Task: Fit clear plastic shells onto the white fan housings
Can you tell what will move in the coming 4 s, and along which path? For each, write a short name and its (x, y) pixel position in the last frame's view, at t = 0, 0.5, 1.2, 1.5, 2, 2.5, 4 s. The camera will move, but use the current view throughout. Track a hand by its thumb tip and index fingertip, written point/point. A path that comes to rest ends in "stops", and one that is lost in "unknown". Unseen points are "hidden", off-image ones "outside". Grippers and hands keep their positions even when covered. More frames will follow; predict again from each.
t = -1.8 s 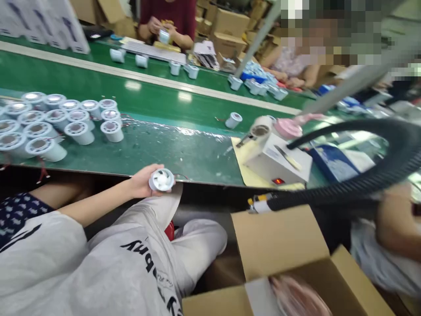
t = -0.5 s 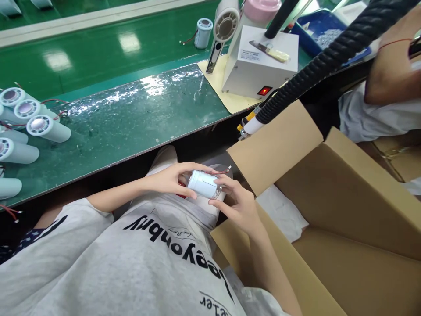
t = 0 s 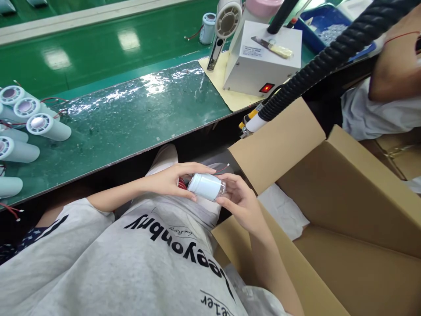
white cylindrical fan housing: (205, 186) (205, 187) (206, 189) (205, 182) (205, 186) (203, 190) (196, 182)
clear plastic shell: (214, 188) (214, 190) (214, 192) (212, 185) (212, 189) (210, 194) (202, 185)
left hand: (198, 203)/(219, 174) (196, 203)/(218, 175) (197, 203)/(217, 179) (200, 196)/(213, 169) (195, 201)/(214, 170) (197, 207)/(213, 172) (191, 201)/(204, 170)
right hand: (214, 197)/(216, 180) (220, 185)/(215, 180) (221, 172)/(204, 198) (212, 190)/(214, 178) (209, 198)/(208, 177) (219, 192)/(207, 183) (209, 183)/(200, 174)

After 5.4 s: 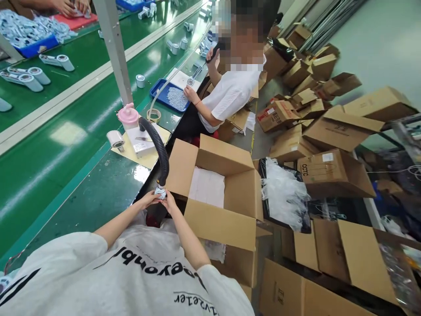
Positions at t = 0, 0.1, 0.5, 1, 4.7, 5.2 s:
white cylindrical fan housing: (160, 193) (160, 194) (180, 216) (206, 248) hidden hidden
clear plastic shell: hidden hidden hidden (217, 249) (163, 187) hidden
open cardboard box with white liner: (216, 186) (216, 186) (216, 186) (216, 186) hidden (247, 278)
left hand: (163, 190)/(164, 192) (163, 191)/(164, 192) (179, 212)/(176, 205) (208, 278)/(201, 220) (160, 191)/(158, 188) unknown
right hand: (162, 186)/(160, 190) (163, 188)/(161, 192) (183, 226)/(184, 217) (211, 262)/(215, 233) unknown

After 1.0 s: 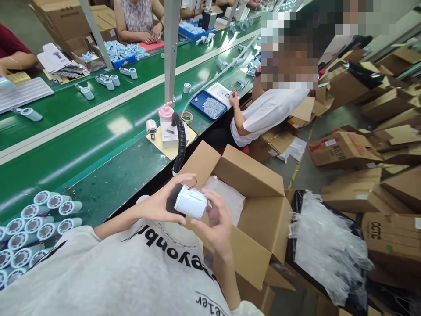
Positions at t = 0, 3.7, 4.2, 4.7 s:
clear plastic shell: (199, 205) (175, 165) hidden hidden
open cardboard box with white liner: (236, 204) hidden (234, 293) (249, 310)
left hand: (185, 224)/(193, 179) (172, 166)/(171, 164) unknown

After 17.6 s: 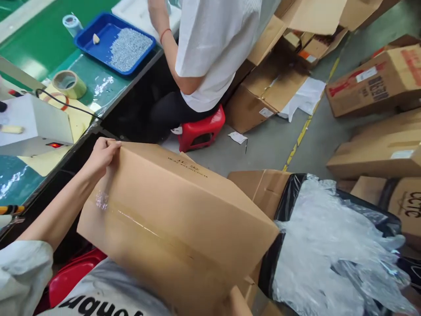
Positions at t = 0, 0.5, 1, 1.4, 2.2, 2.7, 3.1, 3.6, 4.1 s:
taped cardboard box: hidden (186, 195) (195, 214) (172, 217) (173, 209) stops
small knife with pale handle: (8, 129) (8, 129) (8, 129) (8, 129) (143, 174) (145, 174) (148, 177) (198, 216) (263, 268)

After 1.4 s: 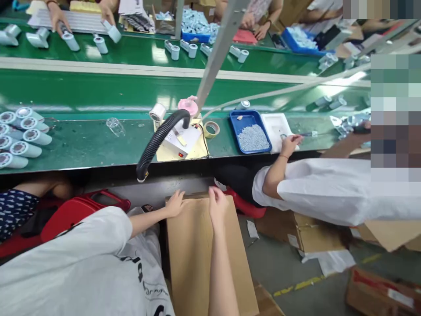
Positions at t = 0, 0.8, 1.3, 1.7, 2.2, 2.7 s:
small knife with pale handle: (180, 138) (209, 210) (204, 207) (205, 211) (213, 270) outside
left hand: (185, 203)/(184, 194) (179, 223)/(183, 203) (178, 224)/(182, 202) (178, 224)/(182, 201) (177, 220)/(180, 198) (203, 254)/(210, 254)
right hand: (212, 189)/(209, 190) (206, 210)/(208, 216) (200, 209)/(204, 210) (201, 216)/(205, 217) (208, 274)/(212, 273) outside

